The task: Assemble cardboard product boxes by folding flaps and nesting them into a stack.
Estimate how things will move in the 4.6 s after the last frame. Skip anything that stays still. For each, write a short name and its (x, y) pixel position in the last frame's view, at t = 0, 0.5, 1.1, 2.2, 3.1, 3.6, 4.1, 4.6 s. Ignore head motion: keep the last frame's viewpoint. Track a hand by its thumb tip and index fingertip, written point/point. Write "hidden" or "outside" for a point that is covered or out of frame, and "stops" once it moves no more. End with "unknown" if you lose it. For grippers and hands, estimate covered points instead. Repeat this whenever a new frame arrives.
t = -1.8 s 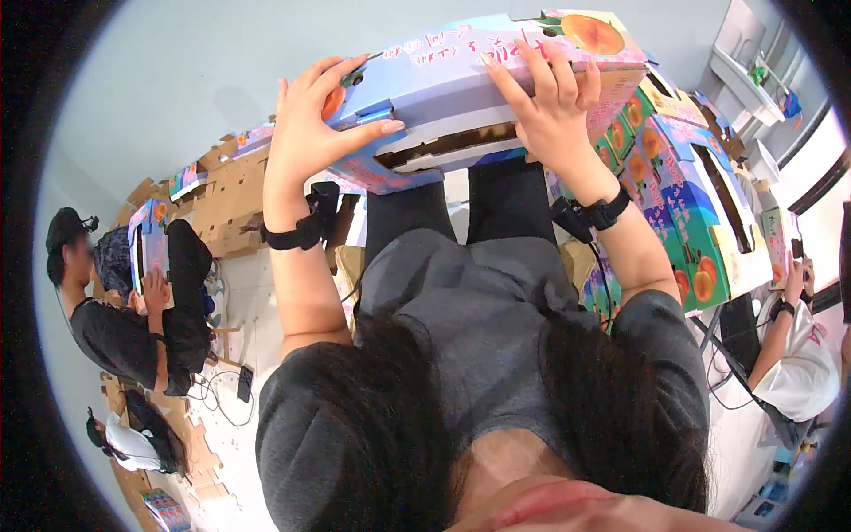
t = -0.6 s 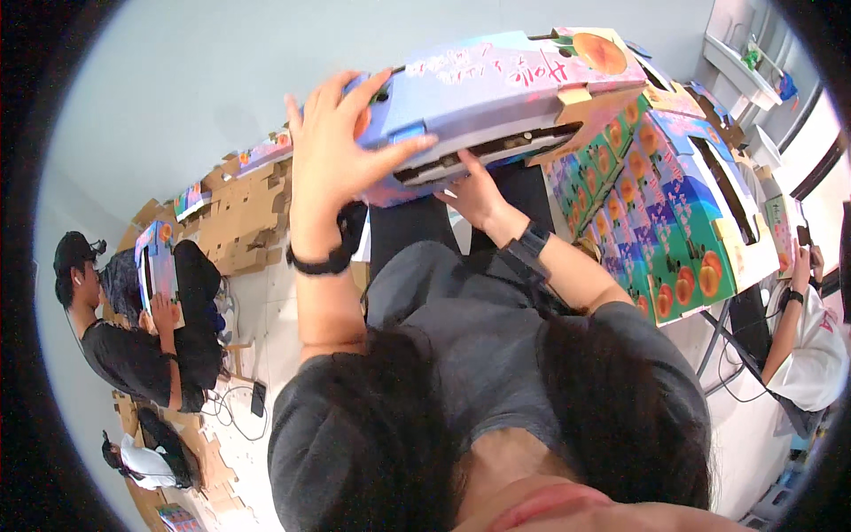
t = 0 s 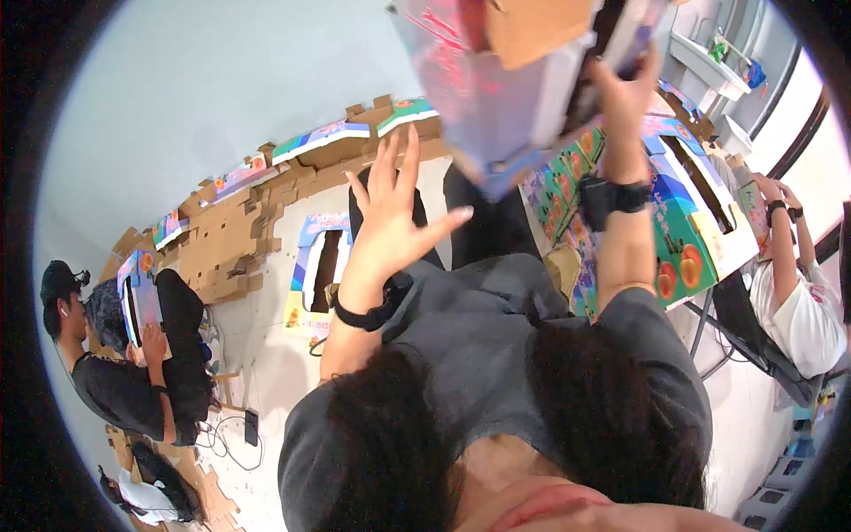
colorful peach cardboard box: (525, 80) (706, 135) (700, 175) (690, 173) (699, 176) stops
left hand: (460, 216)/(414, 131) (310, 268)/(279, 238) unknown
right hand: (581, 53)/(633, 35) (762, 111)/(766, 82) (742, 173)/(755, 165) (721, 220)/(730, 175) (629, 253)/(633, 257) (641, 225)/(644, 233) (642, 226)/(647, 224) (644, 226)/(647, 226)

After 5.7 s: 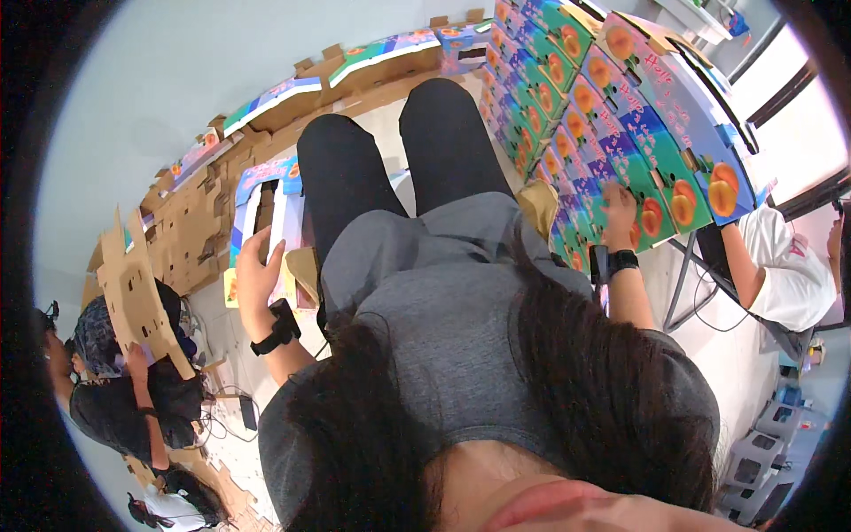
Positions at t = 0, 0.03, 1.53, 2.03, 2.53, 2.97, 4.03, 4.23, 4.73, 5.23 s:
left hand: (280, 244)/(268, 227) (280, 244)/(268, 228) (286, 248)/(275, 235) (286, 249)/(275, 237) (290, 250)/(279, 238) stops
right hand: (608, 185)/(614, 186) (609, 182)/(614, 185) (622, 167)/(609, 183) (619, 167)/(613, 188) (588, 198)/(619, 196) (618, 198)/(608, 201) (632, 197)/(607, 196) (630, 195)/(605, 195) (629, 193)/(606, 198) (601, 203)/(604, 210)

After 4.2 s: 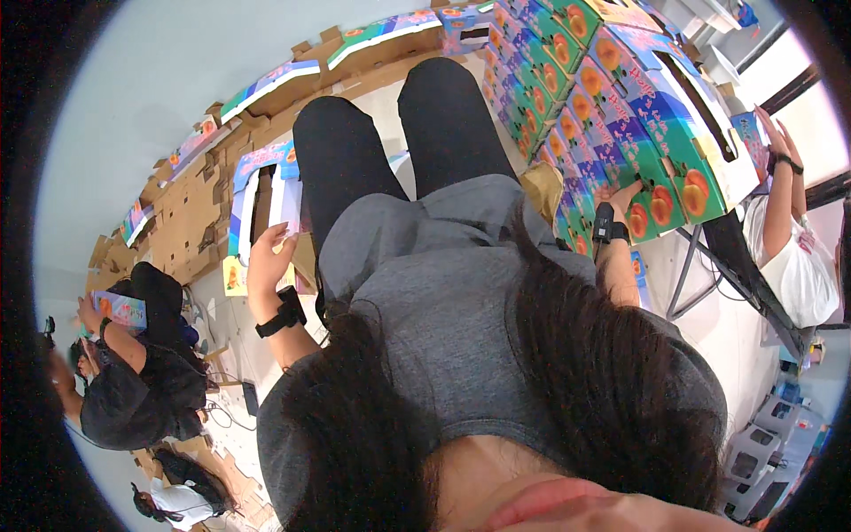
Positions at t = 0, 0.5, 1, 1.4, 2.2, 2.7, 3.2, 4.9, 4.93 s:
colorful peach cardboard box: (266, 209) (266, 209) (266, 209) (266, 209) (266, 209) (261, 224) (262, 214) (378, 112) (374, 113)
left hand: (293, 237)/(284, 224) (293, 238)/(284, 224) (292, 238)/(284, 224) (295, 237)/(286, 224) (297, 238)/(286, 227) (286, 238)/(277, 237) (292, 236)/(262, 234) (377, 141)/(362, 136) (376, 148)/(361, 142)
right hand: (636, 180)/(610, 179) (635, 178)/(611, 182) (607, 187)/(609, 194) (597, 191)/(617, 195) (589, 192)/(608, 185) (577, 191)/(614, 187) (563, 202)/(558, 202) (420, 139)/(437, 111) (421, 148)/(437, 117)

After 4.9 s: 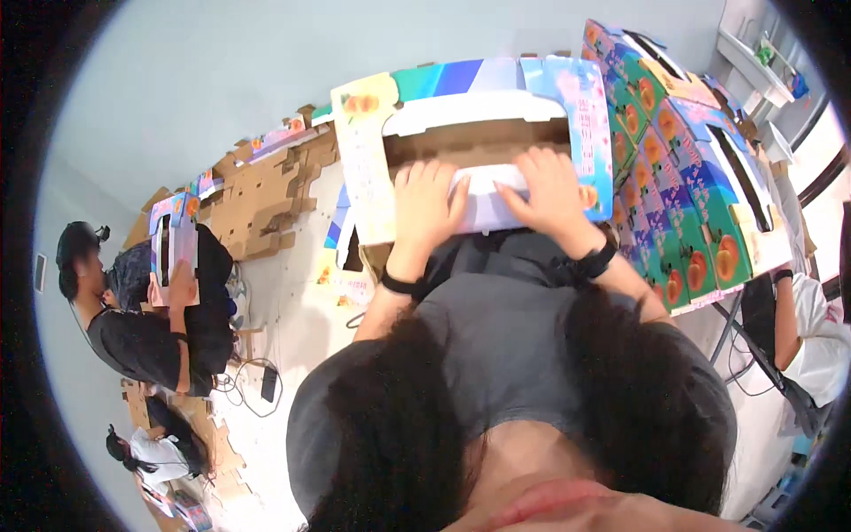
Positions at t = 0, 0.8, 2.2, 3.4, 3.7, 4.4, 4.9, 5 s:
colorful peach cardboard box: (471, 149) (471, 153) (471, 169) (476, 175) stops
left hand: (463, 180)/(451, 172) (462, 175)/(453, 176) (459, 188)/(450, 192) (475, 216)/(469, 206) (476, 211)/(470, 202) (476, 207)/(468, 196) (479, 213)/(470, 211) (479, 209)/(470, 207)
right hand: (502, 188)/(519, 164) (462, 112)/(467, 46) (528, 147)/(517, 120) (441, 172)/(414, 143) (438, 167)/(411, 133) (444, 172)/(426, 148) (472, 136)/(424, 105) (470, 136)/(424, 101)

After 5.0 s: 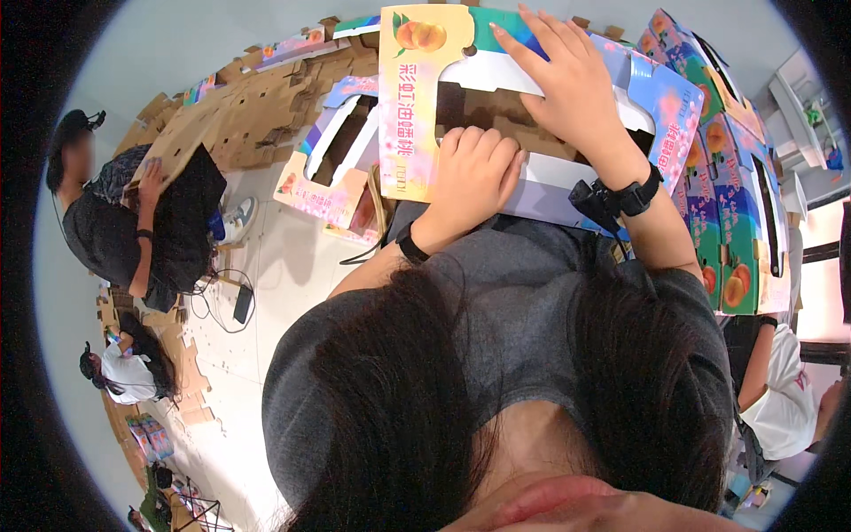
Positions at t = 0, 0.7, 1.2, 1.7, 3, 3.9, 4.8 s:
colorful peach cardboard box: (532, 120) (530, 105) (535, 108) (535, 108) (602, 47) (570, 47) (653, 62)
left hand: (520, 157)/(512, 152) (511, 116)/(503, 113) (510, 125)/(500, 120) (507, 131)/(498, 125) (407, 132)/(327, 111) (501, 135)/(435, 79) (525, 181)/(483, 87)
right hand: (534, 78)/(499, 25) (567, 202)/(556, 129) (567, 196)/(569, 125) (598, 216)/(592, 131) (703, 138)/(683, 78) (575, 127)/(619, 47) (616, 107)/(695, 44)

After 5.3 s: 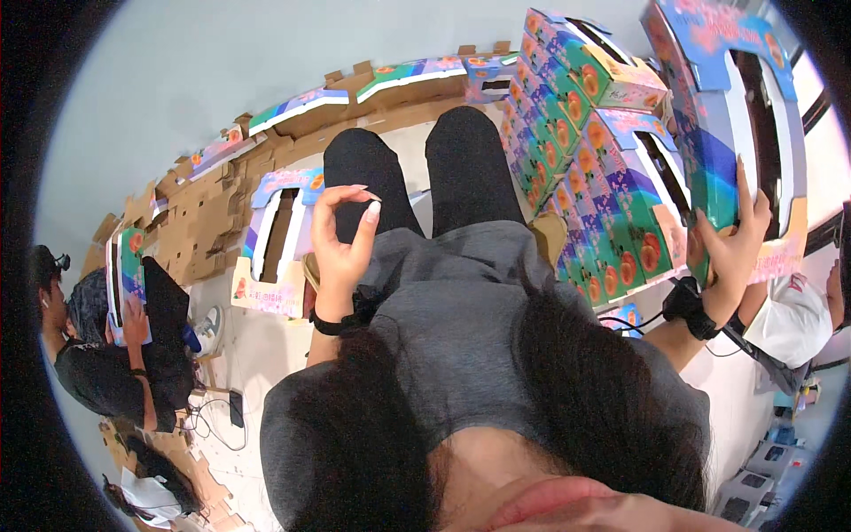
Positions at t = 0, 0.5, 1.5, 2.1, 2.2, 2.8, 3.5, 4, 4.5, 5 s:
colorful peach cardboard box: (734, 133) (686, 170) (675, 166) stops
colorful peach cardboard box: (282, 239) (282, 239) (283, 231) (276, 231) (271, 228) (236, 134) (379, 123) (377, 130) stops
left hand: (372, 207)/(359, 189) (366, 196)/(356, 181) (289, 252)/(270, 240) (306, 260)/(274, 261) (303, 260)/(270, 260) (285, 215)/(235, 210) (374, 221)/(338, 200) (378, 210)/(341, 202) (385, 213)/(339, 197) (329, 236)/(228, 218)
right hand: (707, 214)/(739, 161) (690, 218)/(695, 175) (539, 225)/(503, 192) (479, 255)/(461, 238) (480, 253)/(463, 236) (475, 233)/(457, 222) (487, 174)/(492, 155) (476, 188)/(467, 136) (459, 202)/(441, 139) (437, 173)/(404, 145)

